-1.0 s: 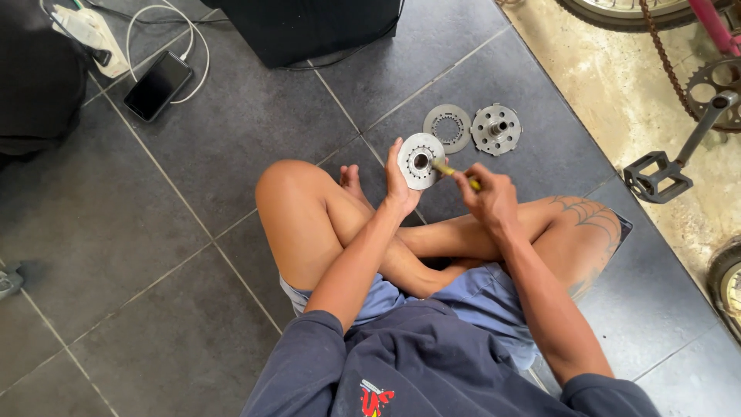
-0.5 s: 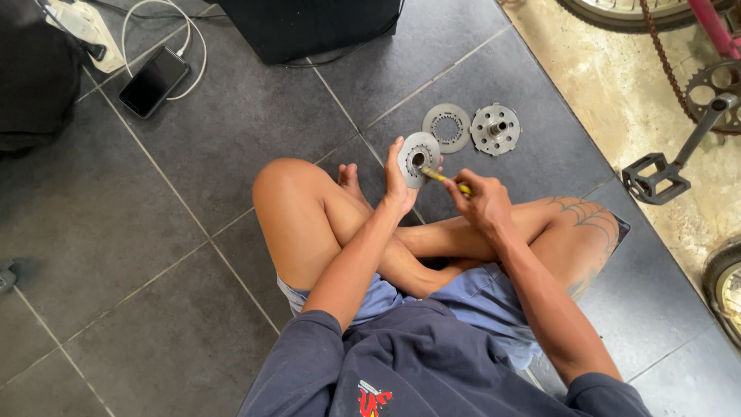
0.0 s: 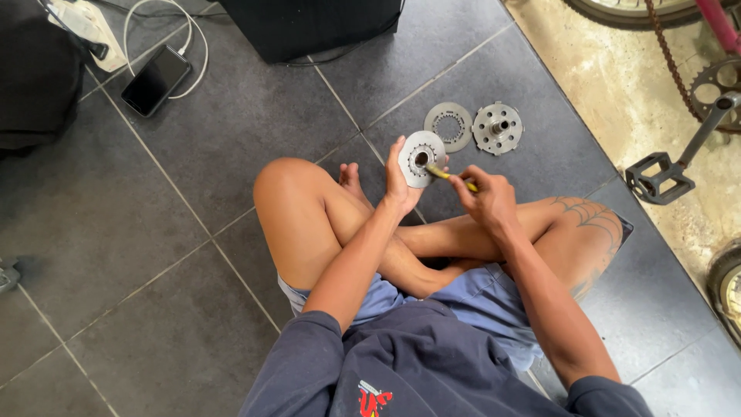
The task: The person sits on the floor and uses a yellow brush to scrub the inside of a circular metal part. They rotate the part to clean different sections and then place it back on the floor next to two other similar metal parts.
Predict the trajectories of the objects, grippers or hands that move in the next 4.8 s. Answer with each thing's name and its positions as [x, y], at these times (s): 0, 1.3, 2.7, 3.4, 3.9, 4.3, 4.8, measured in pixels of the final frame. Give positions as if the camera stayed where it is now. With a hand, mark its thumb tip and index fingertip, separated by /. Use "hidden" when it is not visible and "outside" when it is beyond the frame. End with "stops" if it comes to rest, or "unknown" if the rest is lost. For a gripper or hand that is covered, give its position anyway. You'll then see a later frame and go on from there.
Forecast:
round metal clutch hub: [421, 159] [412, 175] [416, 173] [410, 161] [407, 161] [407, 163] [406, 151]
yellow brush: [449, 177] [415, 189] [430, 182] [427, 165] [422, 170] [425, 172] [420, 166]
left hand: [403, 133]/[428, 133] [392, 151]/[418, 148] [400, 146]/[423, 149] [393, 147]/[404, 146] [389, 147]/[398, 154] stops
right hand: [450, 180]/[456, 183] [425, 204]/[411, 187] [447, 193]/[435, 182] [432, 187]/[424, 175] [423, 187]/[415, 175] [424, 193]/[415, 177] [425, 186]/[417, 175]

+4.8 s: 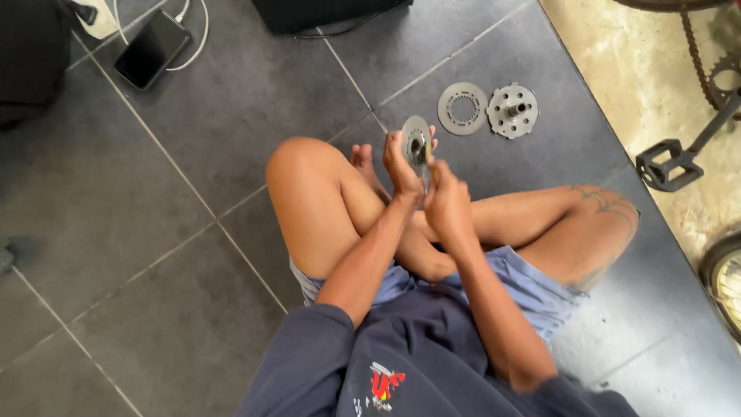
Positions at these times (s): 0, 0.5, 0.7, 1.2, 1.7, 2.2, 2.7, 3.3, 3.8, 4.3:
round metal clutch hub: [417, 146] [411, 165] [412, 169] [416, 153] [429, 159] [437, 161] [431, 154] [423, 155] [423, 157] [448, 135]
yellow brush: [431, 161] [427, 178] [426, 181] [456, 143] [465, 158] [482, 144] [430, 177] [422, 165] [437, 156] [487, 131]
left hand: [402, 139]/[411, 149] [392, 143]/[405, 146] [393, 143]/[409, 141] [386, 137]/[409, 133] [403, 133]/[423, 136] [423, 132]/[440, 140] [409, 128]/[429, 125] [409, 131]/[422, 126] [404, 134]/[421, 130] [438, 95]/[445, 91]
right hand: [435, 181]/[427, 170] [430, 190]/[421, 177] [429, 194]/[424, 177] [461, 158]/[453, 141] [440, 164]/[460, 149] [470, 150]/[477, 134] [441, 202]/[434, 174] [432, 194]/[427, 163] [446, 185]/[434, 161] [473, 131]/[475, 130]

